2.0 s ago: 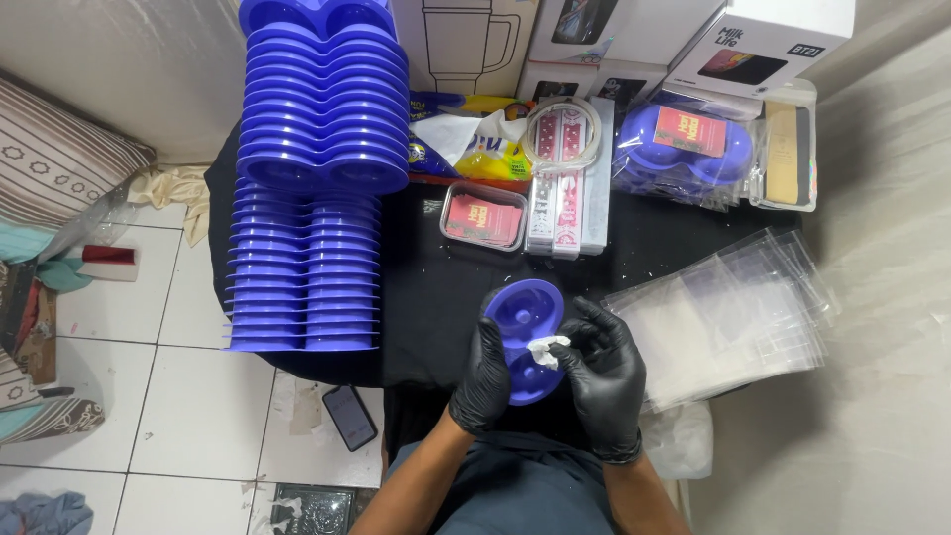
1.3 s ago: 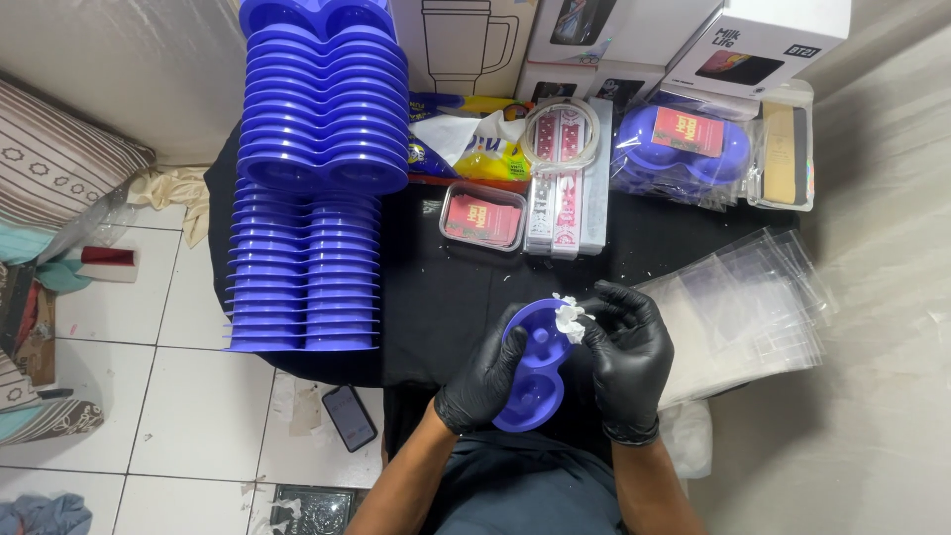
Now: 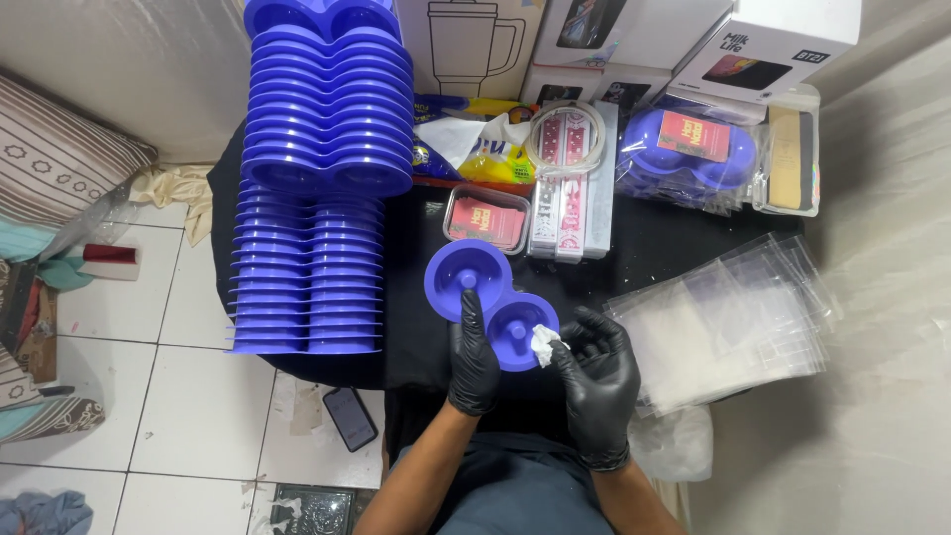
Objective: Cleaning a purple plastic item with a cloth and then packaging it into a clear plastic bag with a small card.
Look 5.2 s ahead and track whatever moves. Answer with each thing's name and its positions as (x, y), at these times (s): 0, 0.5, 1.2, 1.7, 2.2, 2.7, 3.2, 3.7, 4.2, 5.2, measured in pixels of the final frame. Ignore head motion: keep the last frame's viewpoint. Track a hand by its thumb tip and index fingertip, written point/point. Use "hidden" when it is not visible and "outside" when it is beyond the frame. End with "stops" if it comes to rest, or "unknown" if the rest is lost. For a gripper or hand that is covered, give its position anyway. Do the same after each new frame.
purple double donut mold: (493, 305) (535, 341) (527, 375) (525, 395) (488, 300) (511, 324) (539, 356) (536, 378) (537, 380) (481, 310)
crumpled white wipe: (545, 345) (554, 340) (566, 322) (560, 332) (537, 352) (550, 340) (564, 316) (604, 290) (566, 308) (597, 281)
left hand: (480, 321)/(469, 293) (530, 322)/(546, 314) (539, 358)/(545, 335) (546, 377)/(556, 359) (442, 302)/(459, 274) (493, 312)/(503, 305) (529, 339)/(542, 317) (526, 353)/(541, 336) (534, 354)/(544, 330) (503, 332)/(495, 314)
right hand: (551, 344)/(581, 313) (558, 336)/(598, 292) (568, 322)/(612, 282) (563, 331)/(589, 287) (544, 354)/(575, 314) (556, 342)/(591, 303) (575, 321)/(608, 286) (628, 297)/(623, 277) (576, 312)/(576, 293) (535, 331)/(539, 305)

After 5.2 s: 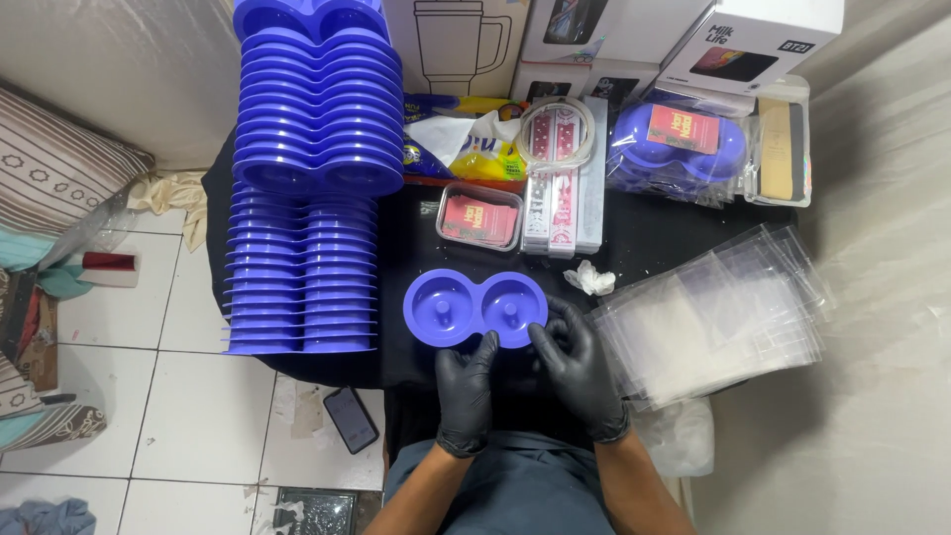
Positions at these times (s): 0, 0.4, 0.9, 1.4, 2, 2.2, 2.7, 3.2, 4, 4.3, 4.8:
purple double donut mold: (475, 309) (486, 292) (476, 290) (476, 290) (476, 290) (476, 290) (476, 290) (476, 290) (476, 290) (477, 290) (549, 299)
clear plastic bag: hidden hidden hidden hidden hidden hidden hidden (724, 328) (576, 343) (486, 356) (473, 337)
stack of clear plastic bags: (710, 320) (710, 320) (710, 320) (718, 319) (727, 324) (728, 326) (720, 328) (720, 340) (711, 331) stops
left hand: (497, 330)/(489, 313) (503, 346)/(503, 321) (577, 347)/(576, 315) (749, 301)/(714, 231) (747, 289)/(735, 248) (747, 294)/(745, 257) (717, 300)/(709, 275) (721, 276)/(722, 277) (572, 367)/(568, 353) (487, 355)/(483, 348) (476, 351)/(474, 325)
right hand: (529, 329)/(533, 302) (537, 315)/(544, 278) (740, 346)/(753, 330) (722, 358)/(782, 379) (700, 323)/(777, 347) (694, 323)/(779, 345) (693, 344)/(767, 356) (707, 350)/(761, 367) (628, 356)/(611, 348) (528, 306)/(546, 286) (611, 311)/(614, 291)

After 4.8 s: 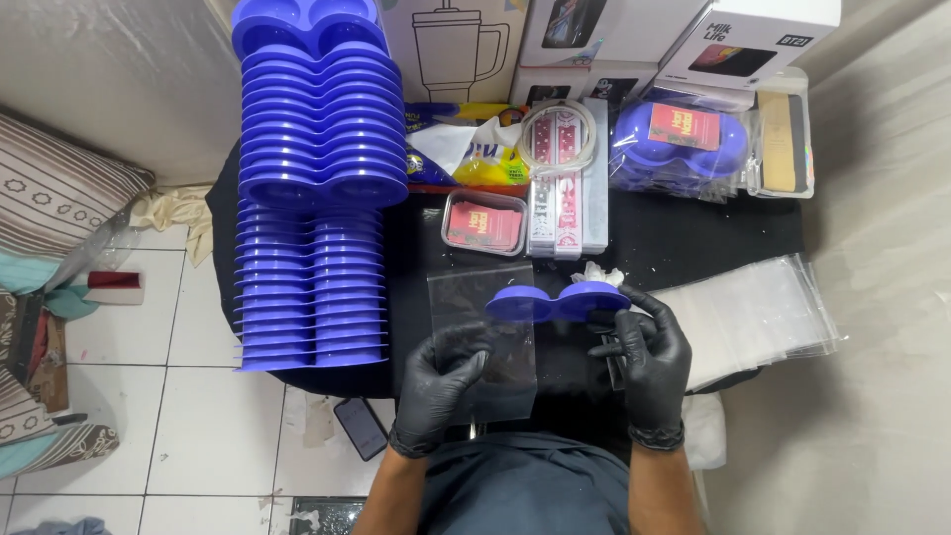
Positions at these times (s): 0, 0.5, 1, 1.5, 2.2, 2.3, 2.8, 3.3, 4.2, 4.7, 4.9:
purple double donut mold: (557, 302) (669, 311) (593, 319) (595, 327) (590, 329) (588, 329) (600, 322) (582, 344) (635, 313) (578, 306) (561, 313)
clear plastic bag: (483, 342) (504, 345) (522, 369) (545, 377) (540, 377) (537, 381) (528, 377) (529, 382) (566, 332) (528, 284) (529, 296)
left hand: (487, 356)/(484, 330) (497, 353)/(495, 352) (533, 381)/(525, 368) (554, 386)/(550, 357) (559, 314)/(570, 343) (557, 308)/(574, 335) (561, 293)/(583, 298) (569, 291)/(580, 317) (438, 275)/(538, 285) (532, 317)/(521, 290) (522, 326)/(509, 292)
right hand: (620, 312)/(621, 290) (739, 338)/(761, 343) (658, 299)/(675, 289) (660, 293)/(665, 282) (644, 303)/(661, 242) (642, 306)/(651, 256) (651, 283)/(655, 259) (615, 320)/(612, 303) (720, 277)/(703, 269) (657, 334)/(645, 327) (634, 348)/(637, 342)

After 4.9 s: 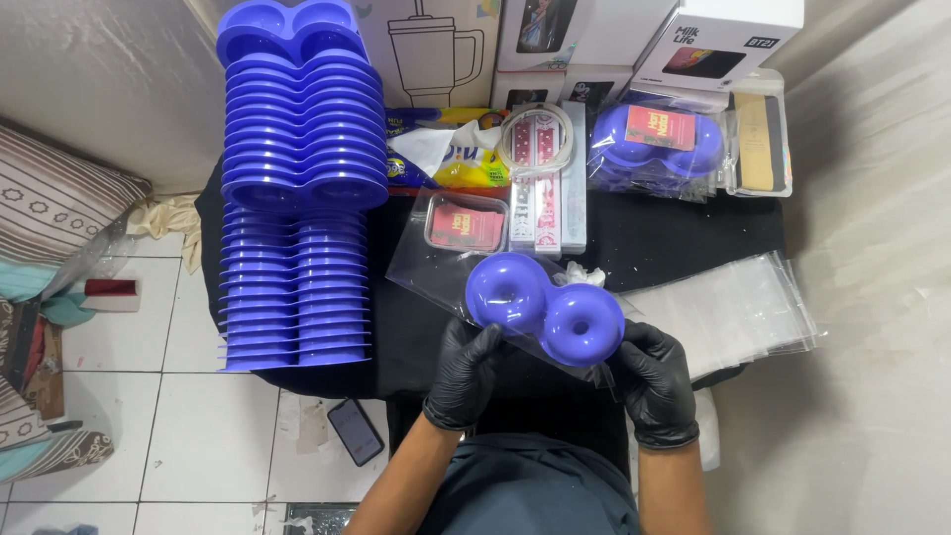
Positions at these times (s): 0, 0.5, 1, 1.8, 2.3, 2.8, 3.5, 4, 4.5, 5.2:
purple double donut mold: (544, 309) (531, 306) (527, 306) (512, 309) (506, 311) (507, 316) (498, 321) (484, 328) (473, 326) (478, 320)
clear plastic bag: (513, 293) (516, 300) (522, 301) (521, 309) (521, 311) (523, 316) (520, 321) (510, 326) (505, 325) (512, 319)
left hand: (504, 321)/(492, 289) (494, 321)/(477, 284) (486, 318)/(469, 282) (475, 315)/(471, 287) (464, 316)/(451, 285) (448, 311)/(437, 274) (444, 322)/(443, 286) (442, 339)/(404, 302) (492, 356)/(473, 310) (495, 240)/(474, 234)
right hand: (619, 343)/(622, 338) (601, 347)/(615, 325) (613, 340)/(609, 322) (614, 342)/(598, 321) (609, 345)/(589, 330) (616, 346)/(593, 321) (595, 355)/(578, 328) (605, 342)/(601, 327) (521, 367)/(515, 330) (512, 345)/(503, 317)

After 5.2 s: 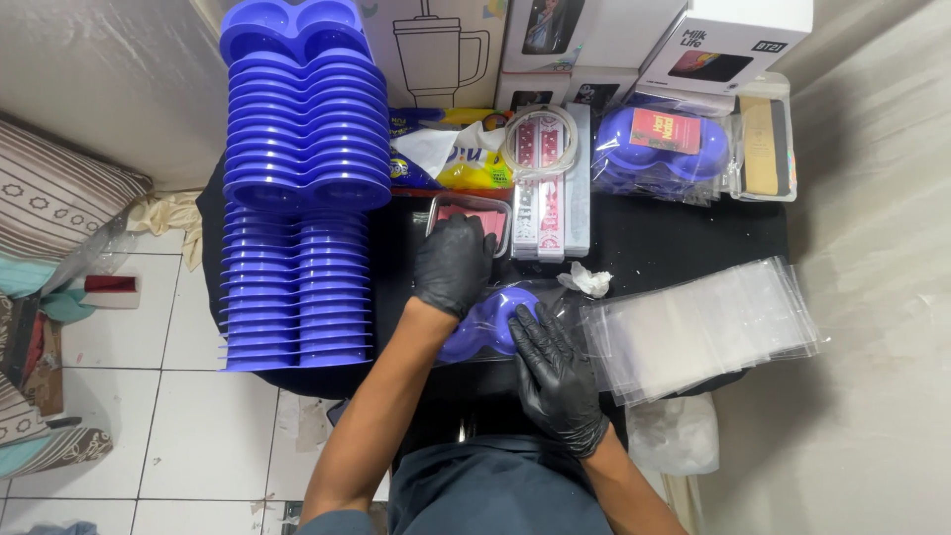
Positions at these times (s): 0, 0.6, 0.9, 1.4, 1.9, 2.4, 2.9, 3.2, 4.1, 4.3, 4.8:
small red card: (473, 221) (472, 220) (488, 235) (604, 347) (623, 321) (578, 328) (531, 322) (529, 322) (509, 324) (502, 325) (500, 321)
left hand: (497, 243)/(475, 237) (485, 228)/(479, 231) (491, 251)/(488, 260) (567, 372)/(538, 322) (533, 355)/(506, 280) (525, 355)/(499, 289) (507, 346)/(461, 291) (495, 338)/(448, 289) (495, 353)/(467, 292) stops
right hand: (513, 350)/(505, 322) (513, 352)/(504, 324) (538, 370)/(540, 328) (597, 358)/(592, 349) (630, 349)/(645, 327) (597, 343)/(607, 315) (557, 329)/(556, 305) (582, 326)/(568, 314) (554, 331)/(557, 315) (551, 333)/(554, 316) (556, 324)/(556, 306)

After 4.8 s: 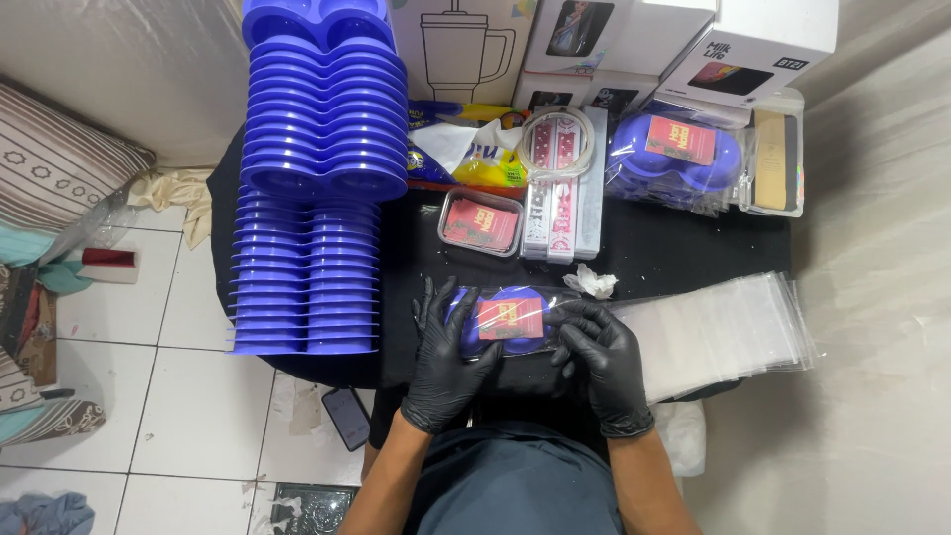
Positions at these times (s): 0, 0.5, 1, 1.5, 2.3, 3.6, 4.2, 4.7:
purple double donut mold: (493, 321) (492, 322) (492, 320) (488, 319) (488, 318) (518, 351) stops
clear plastic bag: (517, 321) (516, 323) (516, 321) (514, 320) (515, 320) (518, 344) (517, 352) (517, 353)
small red card: (510, 318) (500, 320) (499, 319) (489, 317) (487, 317) (517, 371) (516, 366) (516, 362)
left hand: (501, 346)/(477, 289) (502, 346)/(479, 290) (502, 346)/(480, 289) (504, 347)/(482, 289) (511, 352)/(474, 277) (504, 281)/(509, 274) (475, 294)/(488, 280) (491, 295)/(484, 265)
right hand: (563, 324)/(564, 306) (551, 327)/(551, 302) (552, 325)/(552, 303) (544, 327)/(539, 310) (564, 331)/(574, 319) (547, 280)/(544, 270) (559, 294)/(555, 284) (571, 298)/(554, 284)

